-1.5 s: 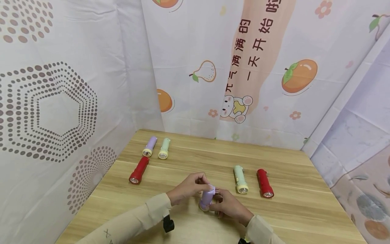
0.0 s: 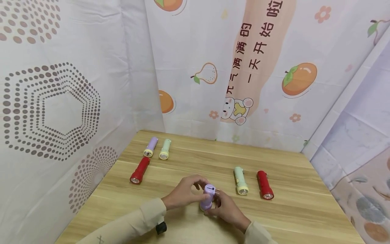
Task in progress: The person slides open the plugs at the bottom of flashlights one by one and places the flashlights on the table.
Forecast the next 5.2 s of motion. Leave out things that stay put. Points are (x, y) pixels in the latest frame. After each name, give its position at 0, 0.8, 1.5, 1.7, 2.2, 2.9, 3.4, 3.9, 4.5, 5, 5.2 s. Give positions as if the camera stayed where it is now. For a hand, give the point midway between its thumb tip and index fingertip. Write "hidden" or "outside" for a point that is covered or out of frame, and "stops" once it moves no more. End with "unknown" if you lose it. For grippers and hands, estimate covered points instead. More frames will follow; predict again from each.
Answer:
purple flashlight: (208, 197) (206, 192) (214, 188) (216, 186) (220, 184) (223, 181) (224, 179) stops
left hand: (209, 193) (205, 180) (212, 174) (215, 174) (220, 172) (222, 171) stops
right hand: (204, 206) (207, 207) (215, 204) (217, 202) (220, 199) (223, 195) (224, 192) (226, 189) (227, 188) stops

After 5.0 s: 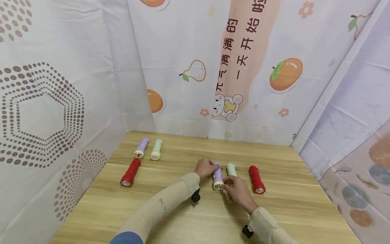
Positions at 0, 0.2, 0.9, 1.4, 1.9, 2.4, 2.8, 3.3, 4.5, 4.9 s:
left hand: (216, 169) (216, 168) (209, 175) (206, 193) (202, 199) (192, 187) (177, 173) (161, 161) (150, 146) (149, 144)
right hand: (221, 185) (222, 186) (226, 185) (220, 197) (214, 203) (207, 199) (197, 194) (184, 190) (164, 175) (161, 168)

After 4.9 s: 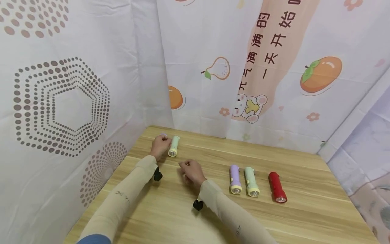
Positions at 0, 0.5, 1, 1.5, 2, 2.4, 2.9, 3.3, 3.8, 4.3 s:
pale green flashlight: (174, 146) (174, 146) (174, 146) (174, 146) (173, 146) (175, 148) (177, 149) (177, 150) (179, 154) (185, 162)
left hand: (168, 141) (167, 139) (169, 139) (170, 140) (169, 141) (170, 141) (173, 140) (173, 141) (176, 145) (182, 152)
right hand: (178, 166) (175, 160) (172, 159) (171, 155) (170, 156) (173, 158) (175, 160) (176, 161) (178, 165) (183, 174)

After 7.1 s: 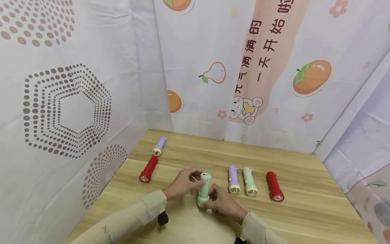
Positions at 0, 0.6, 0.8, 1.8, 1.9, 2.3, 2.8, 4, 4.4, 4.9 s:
pale green flashlight: (204, 190) (204, 194) stops
left hand: (204, 180) (204, 188) stops

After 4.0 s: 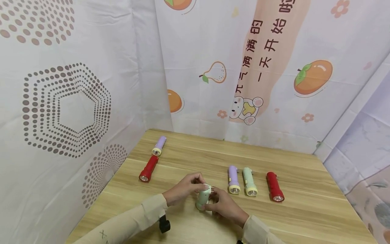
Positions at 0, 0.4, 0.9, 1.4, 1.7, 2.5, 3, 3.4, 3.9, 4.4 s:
pale green flashlight: (204, 197) (203, 198) (203, 197) (202, 195) (202, 195) (203, 189) (205, 184) (208, 181) (212, 180) (214, 178)
left hand: (204, 189) (205, 189) (206, 189) (204, 192) (204, 192) (203, 179) (203, 171) (207, 168) (211, 167) (213, 166)
right hand: (201, 202) (201, 202) (201, 201) (199, 203) (199, 204) (202, 203) (205, 200) (209, 197) (212, 195) (214, 192)

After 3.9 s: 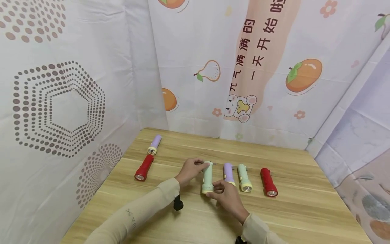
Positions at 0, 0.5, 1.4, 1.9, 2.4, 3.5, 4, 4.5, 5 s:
left hand: (207, 164) (209, 163) (212, 163) (213, 164) (213, 166) (211, 166) (208, 169) (207, 188) (207, 191)
right hand: (208, 192) (210, 189) (213, 185) (213, 184) (214, 183) (214, 181) (216, 182) (212, 193) (210, 197)

